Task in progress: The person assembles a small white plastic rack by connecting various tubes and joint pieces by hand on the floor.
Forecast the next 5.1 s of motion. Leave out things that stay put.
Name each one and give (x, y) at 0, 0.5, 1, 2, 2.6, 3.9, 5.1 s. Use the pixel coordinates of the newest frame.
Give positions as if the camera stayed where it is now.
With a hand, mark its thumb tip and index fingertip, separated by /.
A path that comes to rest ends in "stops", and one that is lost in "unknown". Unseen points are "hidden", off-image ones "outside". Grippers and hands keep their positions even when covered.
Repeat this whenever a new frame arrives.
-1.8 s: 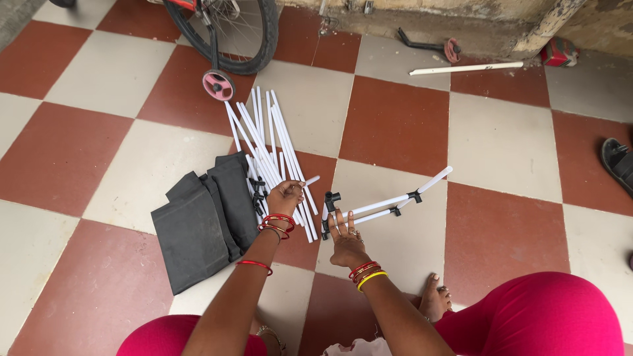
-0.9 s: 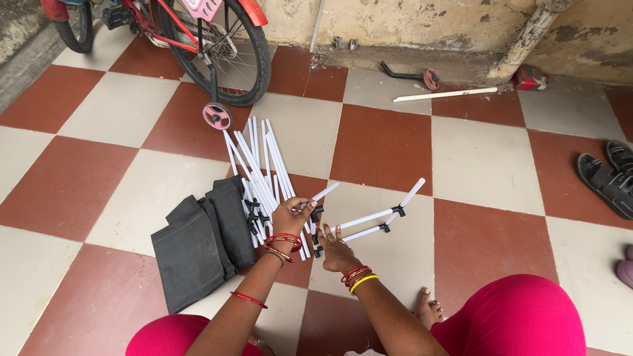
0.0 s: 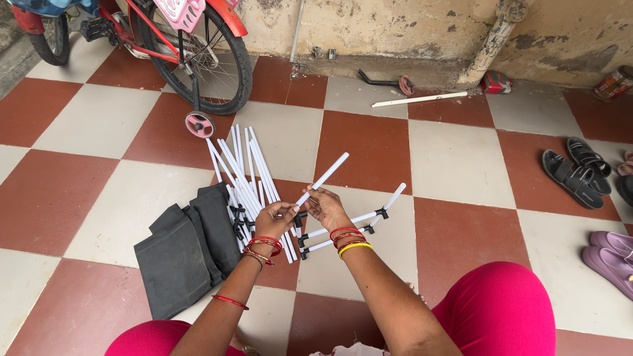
white plastic rack frame with black joints: (341, 228) (333, 231) (331, 231) (328, 229) (328, 229) (326, 231) (346, 218)
white plastic tube: (321, 180) (339, 194) (342, 195) (344, 191) (344, 189) (343, 187) (345, 184)
right hand: (308, 187)/(308, 189) (330, 194)/(328, 196) (332, 197)/(330, 197) (329, 194)/(332, 194) (327, 195)/(325, 191) (321, 199)/(319, 194) (328, 208)/(321, 214)

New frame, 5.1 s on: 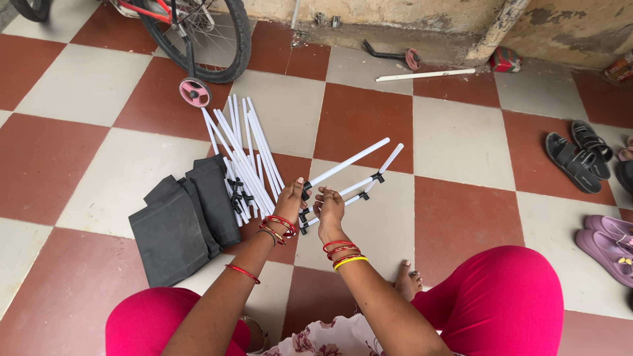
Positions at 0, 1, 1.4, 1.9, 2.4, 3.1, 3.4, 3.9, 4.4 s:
white plastic tube: (348, 162) (366, 168) (368, 169) (371, 169) (371, 168) (365, 172) (360, 176) (356, 178) (351, 178)
black plastic corner joint: hidden hidden hidden (232, 196) (235, 210) (279, 187) (286, 187) (301, 180) (301, 179)
left hand: (299, 178)/(307, 187) (284, 183)/(302, 185) (257, 211)/(259, 208) (242, 219)/(236, 197) (240, 213)/(238, 207) (282, 189)/(281, 183) (299, 180)/(295, 179) (313, 189)/(305, 181) (305, 190)/(304, 179)
right hand: (330, 186)/(322, 192) (303, 222)/(311, 210) (302, 224)/(305, 211) (301, 223)/(304, 213) (301, 221)/(303, 213) (301, 224)/(306, 217) (299, 223)/(307, 217) (300, 224)/(302, 217) (310, 218)/(310, 211)

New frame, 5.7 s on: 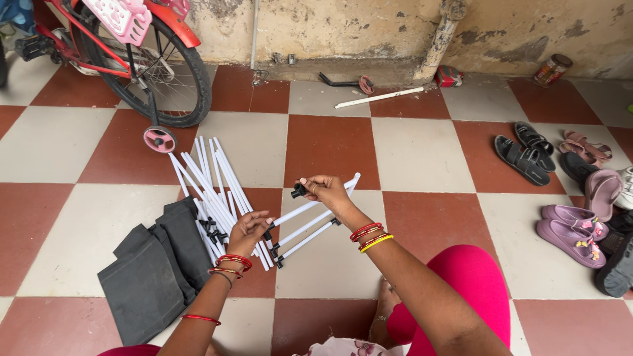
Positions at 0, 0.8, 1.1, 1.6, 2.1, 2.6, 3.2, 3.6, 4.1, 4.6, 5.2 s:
white plastic tube: (309, 205) (316, 211) (316, 210) (316, 210) (311, 213) (299, 206) (296, 196) stops
black plastic corner joint: (299, 191) (359, 163) (355, 166) (353, 168) (352, 176) (351, 185) (350, 187) stops
left hand: (269, 223)/(267, 213) (265, 220)/(270, 219) (263, 219)/(269, 216) (262, 220)/(267, 212) (253, 215)/(260, 212) (248, 216)/(252, 209) (249, 220)/(250, 215) stops
right hand: (303, 179)/(297, 184) (365, 163)/(364, 150) (363, 168)/(360, 161) (363, 169)/(356, 163) (359, 179)/(356, 172) (357, 188)/(360, 184) (356, 191)/(362, 185) (356, 189)/(361, 182) (352, 190)/(364, 188) (347, 189)/(368, 191) (349, 190)/(354, 185)

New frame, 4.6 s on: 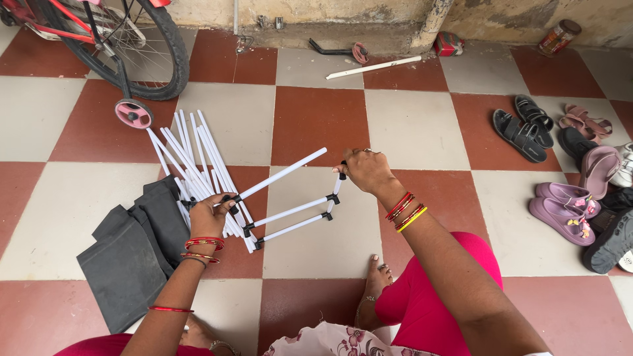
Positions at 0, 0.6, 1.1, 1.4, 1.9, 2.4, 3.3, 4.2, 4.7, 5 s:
white plastic rack frame with black joints: (290, 212) (291, 213) (297, 209) (308, 206) (312, 208) (312, 209) (315, 207) (290, 211) (284, 211) (284, 211)
white plastic tube: (282, 173) (282, 173) (284, 171) (277, 176) (280, 184) (282, 191) (283, 188) (286, 180) (282, 183) (283, 185)
left hand: (232, 201)/(233, 193) (231, 203)/(232, 196) (276, 181)/(278, 159) (319, 162)/(329, 139) (318, 166)/(328, 160) (320, 175)/(332, 171) (321, 175)/(329, 171) (226, 201)/(216, 176) (219, 194)/(230, 197) (221, 195)/(230, 200)
right hand: (335, 169)/(358, 171) (337, 169)/(342, 164) (337, 169)/(340, 162) (337, 172)/(340, 163) (338, 170)/(341, 165) (342, 167)/(344, 166) (341, 167)/(344, 165) (338, 166)/(341, 163) (339, 164)/(334, 164) (337, 164)/(333, 167)

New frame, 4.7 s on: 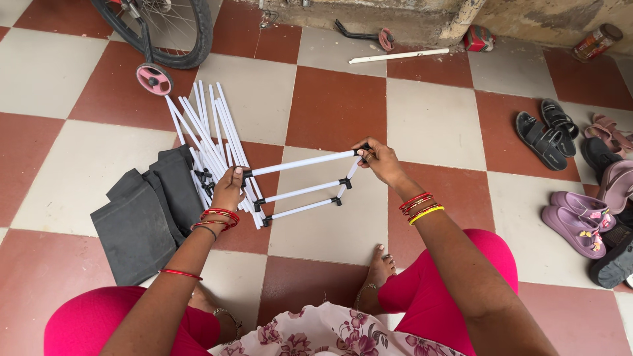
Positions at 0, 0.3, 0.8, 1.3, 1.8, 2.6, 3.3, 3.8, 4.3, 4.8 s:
white plastic rack frame with black joints: (302, 192) (302, 192) (302, 192) (293, 175) (302, 192) (309, 185) (317, 190) (317, 181) stops
white plastic tube: (303, 163) (304, 165) (304, 166) (299, 148) (306, 153) (306, 161) (314, 160) (321, 162) stops
black plastic corner joint: (362, 150) (363, 151) (363, 152) (366, 140) (369, 151) (368, 147) (373, 148) stops
left hand: (240, 168)/(250, 173) (242, 170)/(249, 176) (244, 171)/(251, 178) (229, 146)/(240, 155) (232, 146)/(243, 155) (243, 160)/(248, 164) (248, 160)/(267, 159) (260, 159)/(268, 171) (257, 158)/(267, 175) (260, 158)/(263, 176)
right hand: (361, 150)/(356, 150) (360, 150)/(355, 152) (360, 154)/(356, 157) (358, 140)/(354, 140) (364, 140)/(353, 143) (346, 159)/(350, 156) (368, 135)/(352, 151) (374, 143)/(360, 147) (378, 126)/(365, 147) (381, 127)/(364, 142)

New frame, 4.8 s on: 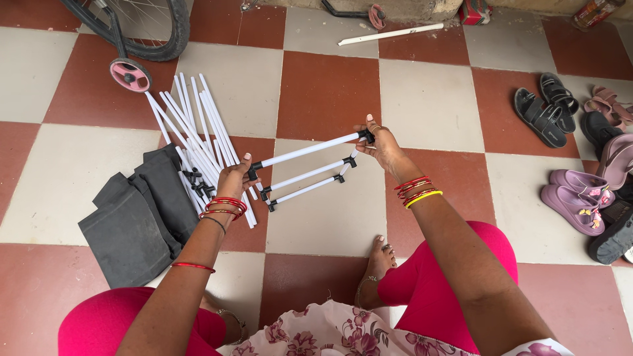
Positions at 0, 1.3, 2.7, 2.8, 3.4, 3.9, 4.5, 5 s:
white plastic rack frame with black joints: (308, 176) (308, 174) (304, 164) (303, 163) (301, 160) (304, 161) (310, 166) (312, 169)
black plastic corner joint: (366, 135) (364, 137) (360, 129) (360, 128) (356, 126) (359, 128) (368, 131) (364, 134)
white plastic tube: hidden hidden (173, 190) (171, 190) (157, 189) (168, 200) (183, 160) (212, 125)
stack of folded dark gray fabric: (136, 217) (136, 217) (108, 222) (106, 220) (95, 223) (106, 226) stops
left hand: (247, 153)/(252, 171) (239, 163)/(252, 168) (195, 226)/(186, 228) (190, 227)/(178, 227) (168, 217)/(150, 207) (179, 217)/(172, 216) (200, 175)/(198, 172) (228, 143)/(225, 136)
right hand: (372, 114)/(355, 130) (258, 185)/(267, 150) (258, 180)/(275, 148) (257, 179)/(276, 147) (257, 179)/(276, 146) (258, 180)/(275, 148) (272, 184)/(271, 149) (273, 198)/(265, 149)

